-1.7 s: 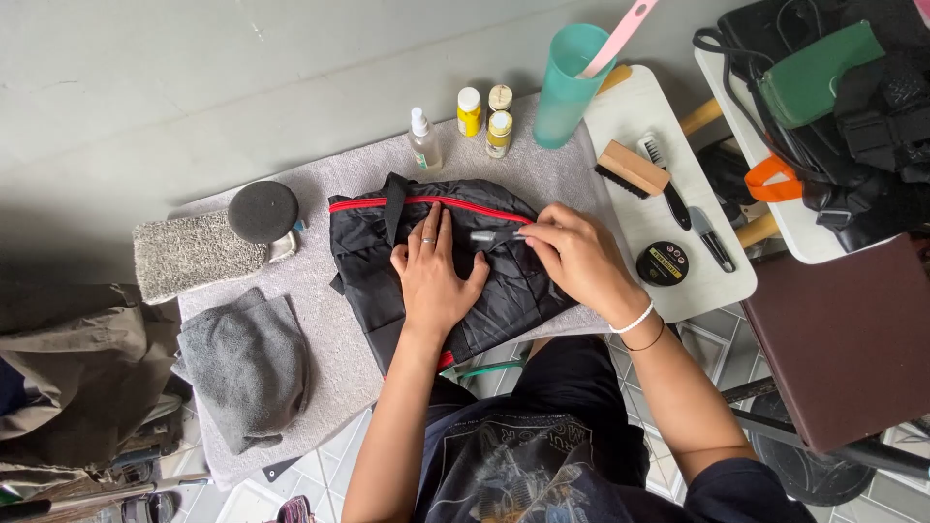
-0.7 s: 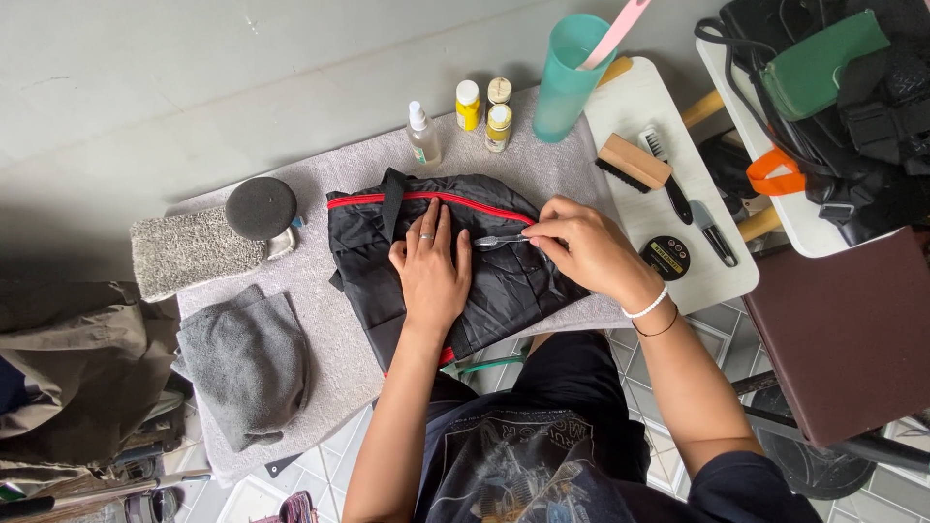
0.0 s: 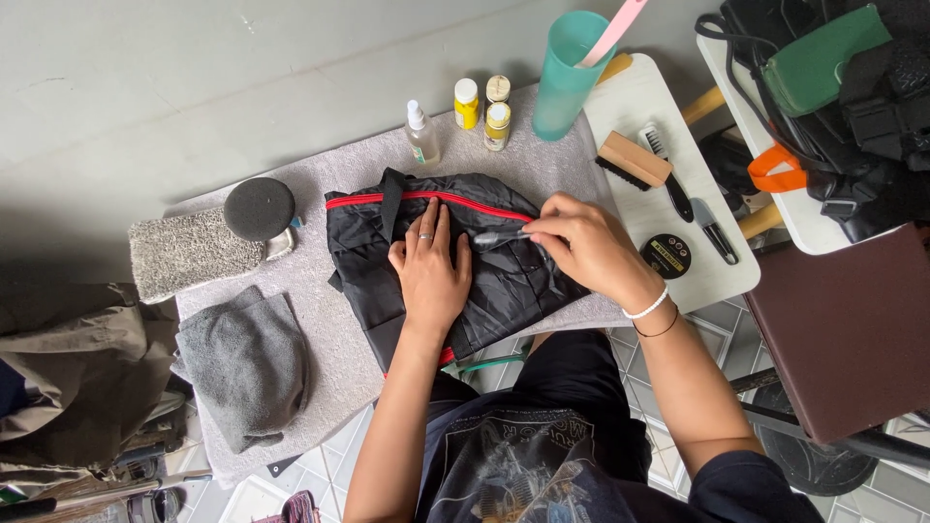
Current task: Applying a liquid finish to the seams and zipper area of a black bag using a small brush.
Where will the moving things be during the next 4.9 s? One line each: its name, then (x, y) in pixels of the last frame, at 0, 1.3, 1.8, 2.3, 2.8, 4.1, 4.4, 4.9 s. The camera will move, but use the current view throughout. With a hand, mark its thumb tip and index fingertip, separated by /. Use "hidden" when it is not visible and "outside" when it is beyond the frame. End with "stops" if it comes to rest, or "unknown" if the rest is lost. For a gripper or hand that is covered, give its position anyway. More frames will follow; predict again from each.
small toothbrush with grey head: (513, 235) (531, 243) (543, 226) (551, 233) (546, 228) (487, 222) (482, 227) (604, 40)
left hand: (461, 237)/(444, 207) (462, 237)/(445, 207) (461, 238)/(443, 207) (461, 237)/(444, 206) (462, 236)/(443, 207) (432, 242)/(440, 221) (425, 242)/(429, 211) (457, 233)/(450, 238)
right hand: (534, 236)/(525, 235) (555, 246)/(548, 245) (566, 234)/(558, 233) (574, 239)/(565, 239) (572, 238)/(566, 234) (511, 224)/(505, 223) (501, 227)/(494, 226) (636, 56)/(630, 50)

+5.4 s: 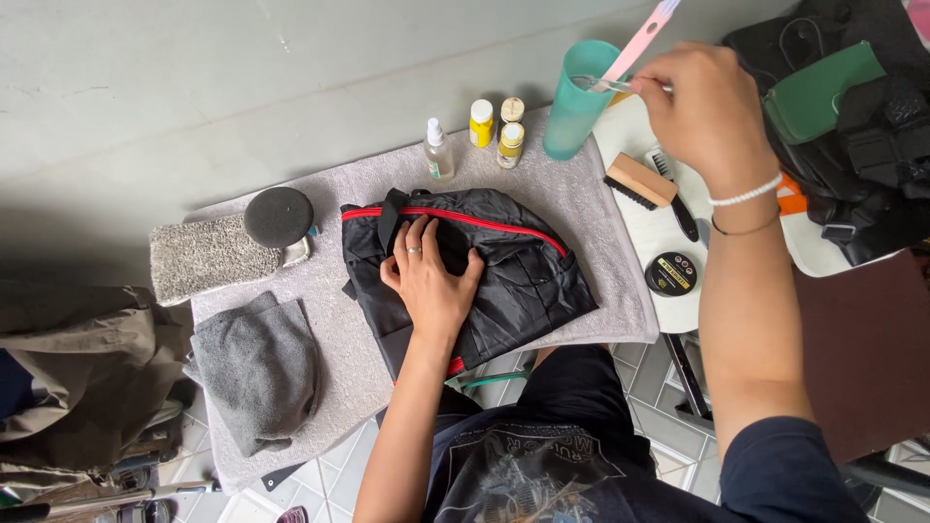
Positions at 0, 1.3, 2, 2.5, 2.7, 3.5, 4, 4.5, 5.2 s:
small toothbrush with grey head: (616, 86) (499, 234) (514, 233) (517, 233) (522, 233) (537, 241) (535, 243) (475, 223) (472, 225)
left hand: (473, 252)/(438, 224) (472, 259)/(442, 221) (472, 259)/(441, 222) (471, 259)/(441, 221) (472, 259)/(441, 220) (471, 259)/(441, 222) (472, 258)/(440, 221) (472, 257)/(431, 221) (473, 258)/(441, 248)
right hand: (644, 83)/(642, 93) (521, 239)/(512, 241) (535, 239)/(527, 239) (540, 237)/(533, 240) (544, 235)/(535, 237) (564, 244)/(551, 246) (558, 246)/(549, 250) (496, 229)/(485, 225) (494, 226)/(487, 233)

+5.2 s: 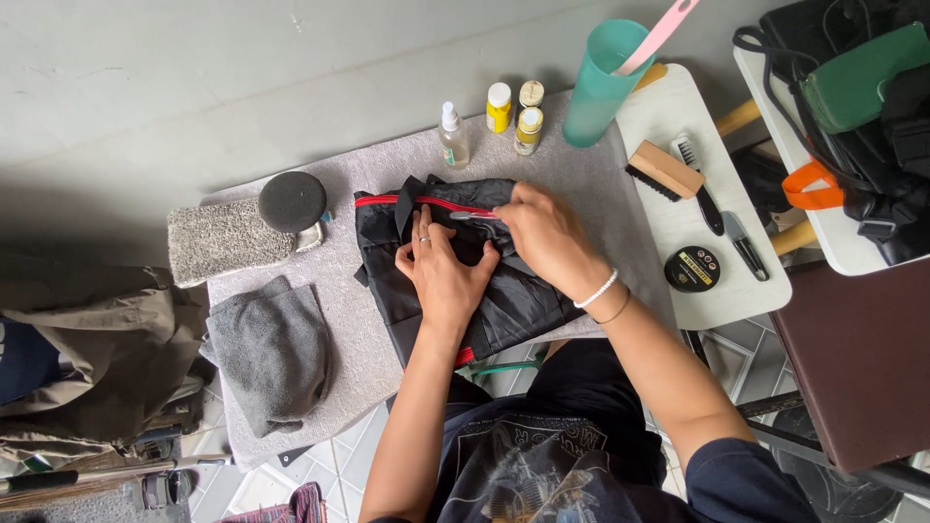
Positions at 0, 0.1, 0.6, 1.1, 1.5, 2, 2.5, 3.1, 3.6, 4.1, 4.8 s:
small toothbrush with grey head: (487, 215) (499, 217) (476, 222) (490, 215) (518, 224) (551, 239) (532, 214) (532, 204) (445, 242) (460, 249) (472, 214)
left hand: (487, 248)/(454, 238) (487, 248)/(455, 237) (490, 250)/(425, 208) (490, 249)/(423, 200) (489, 249)/(438, 204) (487, 249)/(446, 210) (465, 232)/(459, 226) (426, 245)/(423, 216) (408, 262)/(385, 227) (415, 263)/(419, 223) (450, 233)/(421, 245)
right hand: (510, 216)/(502, 223) (524, 219)/(515, 228) (496, 221)/(491, 228) (513, 215)/(503, 222) (539, 222)/(532, 229) (579, 240)/(580, 257) (543, 235)/(542, 214) (547, 224)/(545, 212) (458, 254)/(454, 239) (469, 265)/(461, 243) (492, 222)/(488, 216)

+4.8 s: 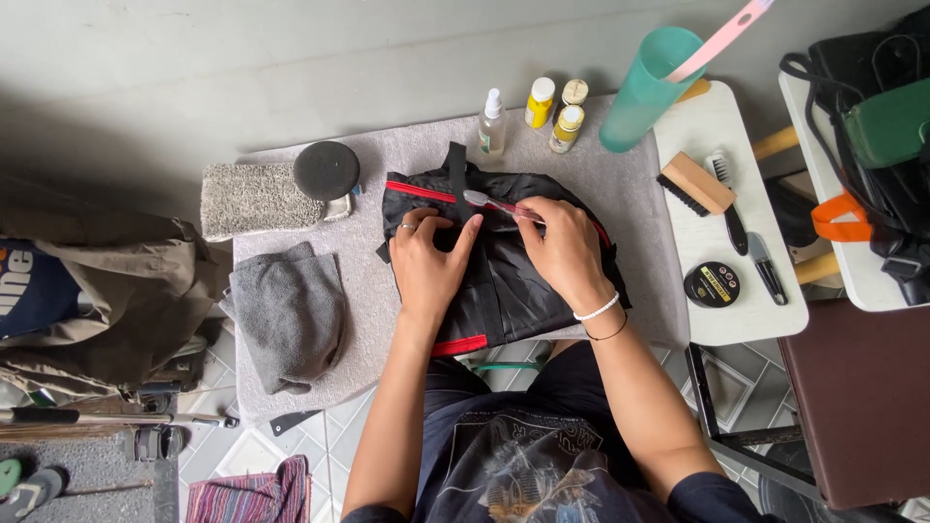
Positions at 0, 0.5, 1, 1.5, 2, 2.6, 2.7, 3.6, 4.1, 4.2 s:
small toothbrush with grey head: (504, 206) (507, 204) (583, 166) (681, 77) (710, 86) (465, 207) (465, 213) (482, 204) (486, 206) (485, 223)
left hand: (481, 221)/(450, 230) (427, 246)/(440, 213) (449, 230)/(440, 229) (450, 232)/(439, 205) (445, 235)/(435, 204) (421, 227)/(424, 205) (419, 228)/(422, 205) (432, 232)/(424, 206) (441, 230)/(423, 206) (440, 230)/(423, 206)
right hand: (523, 216)/(519, 209) (522, 229)/(526, 210) (583, 177)/(581, 169) (719, 79)/(700, 90) (745, 102)/(731, 102) (485, 206)/(480, 210) (484, 210)/(479, 213) (506, 205)/(497, 206) (509, 208)/(500, 208) (508, 222)/(501, 221)

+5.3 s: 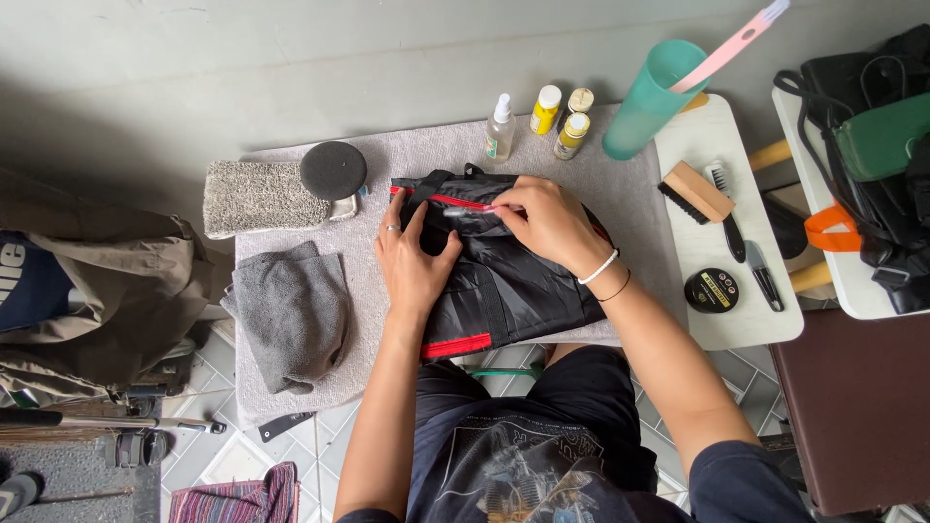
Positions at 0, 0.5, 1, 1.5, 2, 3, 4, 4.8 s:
small toothbrush with grey head: (482, 211) (487, 224) (506, 244) (515, 205) (511, 208) (519, 217) (535, 251) (508, 237)
right hand: (503, 209)/(494, 211) (508, 221)/(502, 222) (527, 240)/(518, 241) (539, 212)/(532, 209) (531, 215)/(524, 216) (537, 220)/(533, 223) (559, 253)/(551, 256) (528, 244)/(520, 243)

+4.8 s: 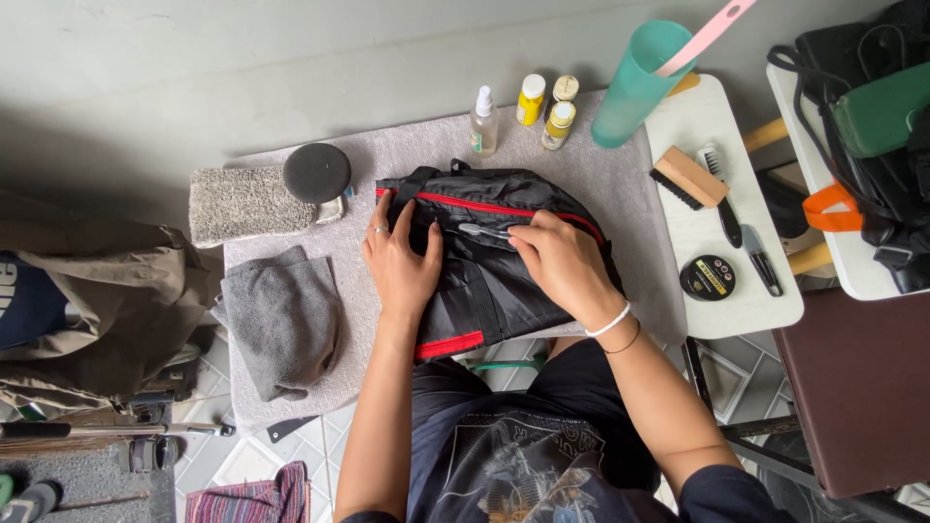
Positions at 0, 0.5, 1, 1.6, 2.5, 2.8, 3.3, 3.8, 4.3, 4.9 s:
small toothbrush with grey head: (497, 234) (511, 244) (459, 221) (475, 228) (510, 232) (525, 243) (508, 246) stops
round black sponge pad: (317, 173) (317, 173) (317, 173) (317, 173) (317, 173) (317, 173) (317, 173) (317, 173) (319, 172) (398, 177)
left hand: (436, 227)/(414, 204) (433, 226)/(414, 203) (418, 229)/(414, 206) (420, 225)/(415, 204) (417, 229)/(413, 205) (442, 228)/(438, 229) (367, 282)/(333, 257) (314, 314)/(275, 298) (336, 209)/(308, 174) (365, 170)/(386, 154)
right hand: (517, 240)/(510, 239) (532, 249)/(523, 248) (477, 222)/(475, 229) (495, 230)/(491, 236) (526, 239)/(525, 236) (529, 249)/(544, 247) (522, 258)/(534, 238) (523, 258)/(533, 237) (522, 257)/(531, 237) (525, 258)/(544, 229)

